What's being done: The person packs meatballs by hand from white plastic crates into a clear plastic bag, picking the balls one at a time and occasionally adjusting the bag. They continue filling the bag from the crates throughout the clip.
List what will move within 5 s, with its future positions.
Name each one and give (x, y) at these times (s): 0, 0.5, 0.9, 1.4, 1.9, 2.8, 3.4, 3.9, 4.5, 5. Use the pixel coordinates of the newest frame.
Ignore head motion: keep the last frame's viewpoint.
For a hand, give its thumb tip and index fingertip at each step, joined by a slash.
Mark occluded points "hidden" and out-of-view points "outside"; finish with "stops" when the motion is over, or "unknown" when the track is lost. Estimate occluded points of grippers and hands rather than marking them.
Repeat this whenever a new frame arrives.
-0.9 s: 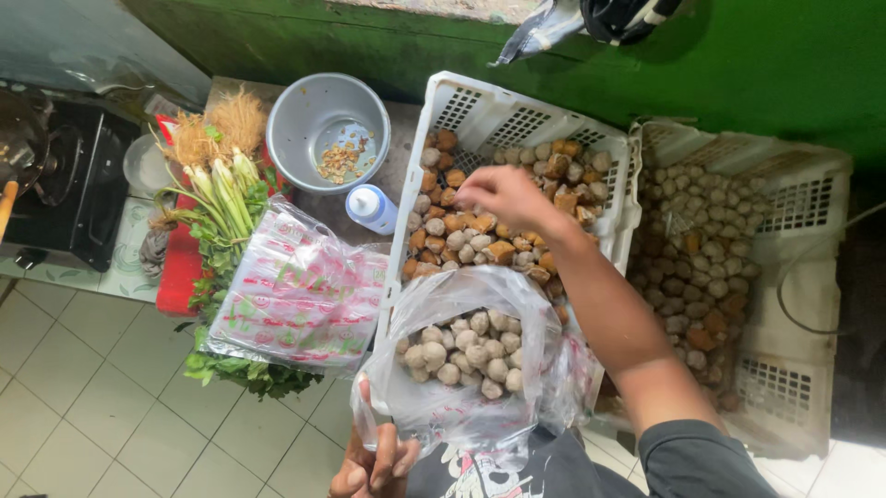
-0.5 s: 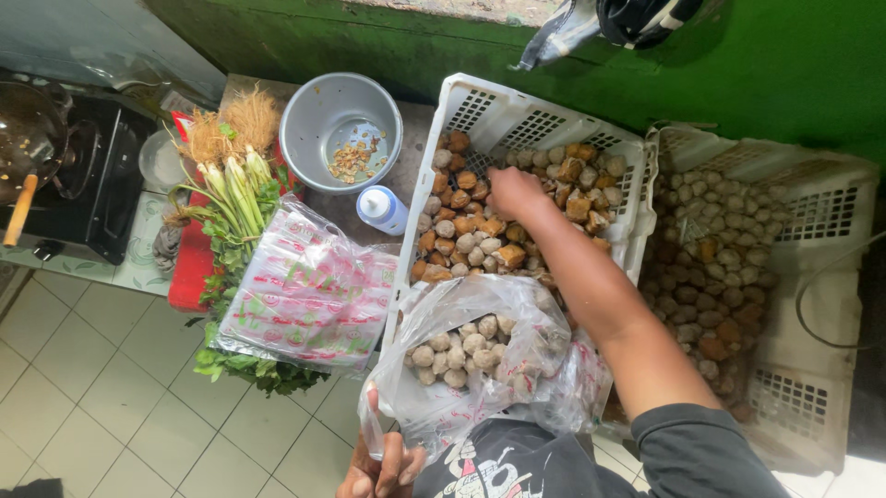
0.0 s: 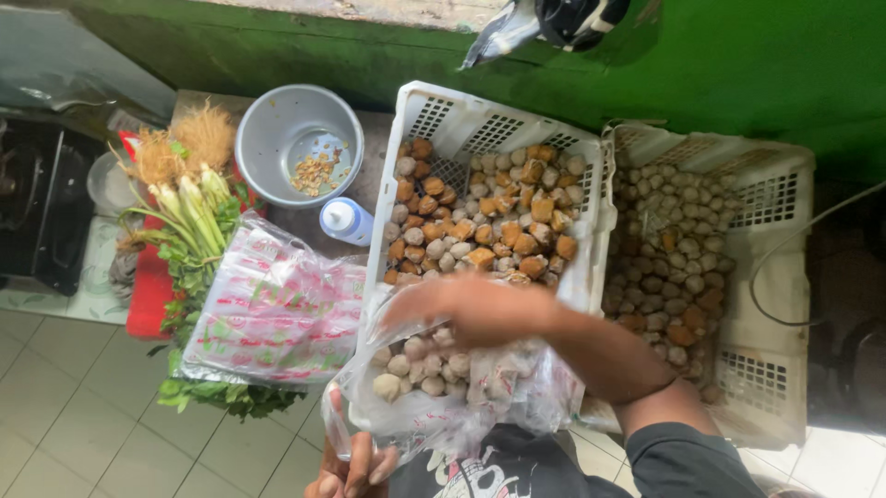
grey meatball: (406, 166) (406, 166) (406, 166) (417, 201) (433, 249) hidden hidden hidden hidden hidden
left hand: (328, 484)/(337, 394) (335, 491)/(346, 402) (339, 475)/(354, 386) (347, 495)/(350, 405) (355, 489)/(371, 387) (353, 489)/(373, 388) (341, 494)/(365, 399) (346, 478)/(369, 380) (341, 490)/(369, 395) (336, 471)/(368, 377)
right hand: (416, 359)/(389, 332) (465, 204)/(465, 193) (414, 393)/(400, 374) (401, 173)/(399, 155) (433, 254)/(427, 243) (426, 266)/(430, 257) (399, 225)/(407, 208) (416, 376)/(411, 342) (396, 234)/(406, 221) (427, 383)/(418, 371)

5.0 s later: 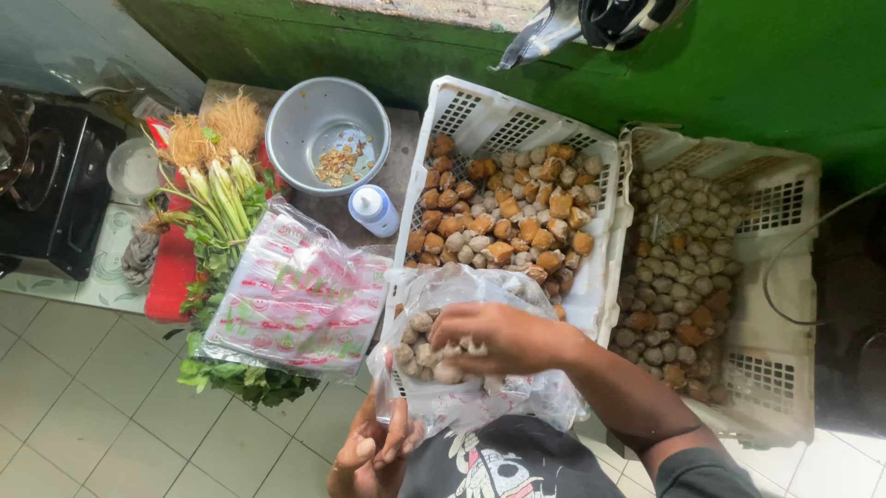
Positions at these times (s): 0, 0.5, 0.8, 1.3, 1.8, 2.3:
grey meatball: hidden hidden hidden hidden (568, 178) (505, 253)
left hand: (366, 442)/(392, 357) (353, 452)/(379, 367) (344, 463)/(372, 376) (350, 452)/(376, 366) (331, 469)/(358, 381) (354, 463)/(376, 375)
right hand: (455, 360)/(446, 349) (483, 208)/(484, 199) (471, 216)/(473, 213) (481, 263)/(464, 257) (562, 175)/(567, 162) (506, 256)/(500, 240)

